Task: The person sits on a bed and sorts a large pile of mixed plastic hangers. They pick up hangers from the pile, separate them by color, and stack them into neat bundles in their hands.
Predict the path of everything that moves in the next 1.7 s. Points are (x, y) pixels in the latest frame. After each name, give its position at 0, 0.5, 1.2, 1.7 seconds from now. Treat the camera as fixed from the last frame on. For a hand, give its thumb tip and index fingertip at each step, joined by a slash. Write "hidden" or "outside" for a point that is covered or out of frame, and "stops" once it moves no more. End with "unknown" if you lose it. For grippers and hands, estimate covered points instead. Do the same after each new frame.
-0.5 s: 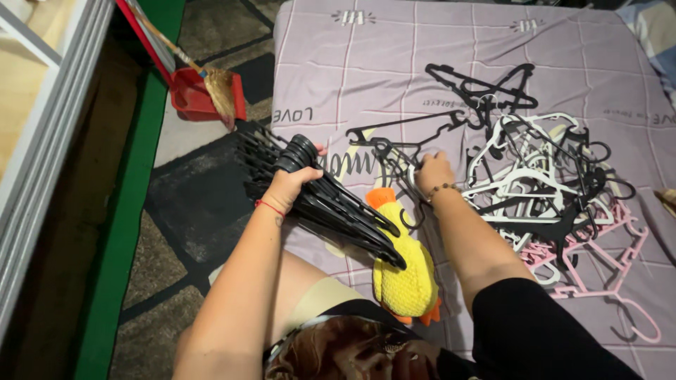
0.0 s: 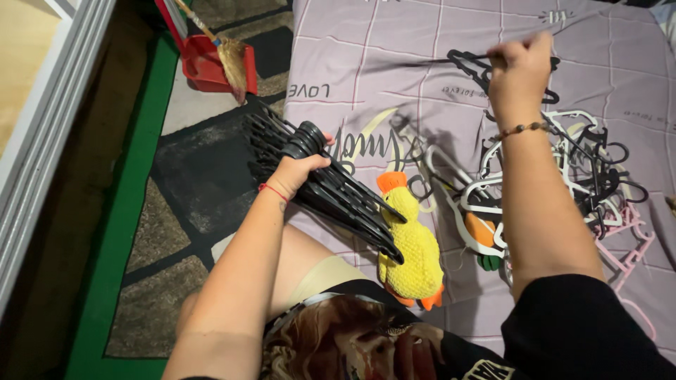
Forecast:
bundle of black hangers: (322, 185) (316, 174) (352, 181) (344, 175)
black plastic hanger: (449, 61) (384, 110) hidden hidden
left hand: (326, 161)/(330, 139) (314, 139)/(329, 114) (351, 145)/(361, 126) (352, 143)/(363, 114)
right hand: (499, 55)/(502, 52) (397, 77)/(381, 76) (370, 92)/(361, 85) (424, 99)/(422, 100)

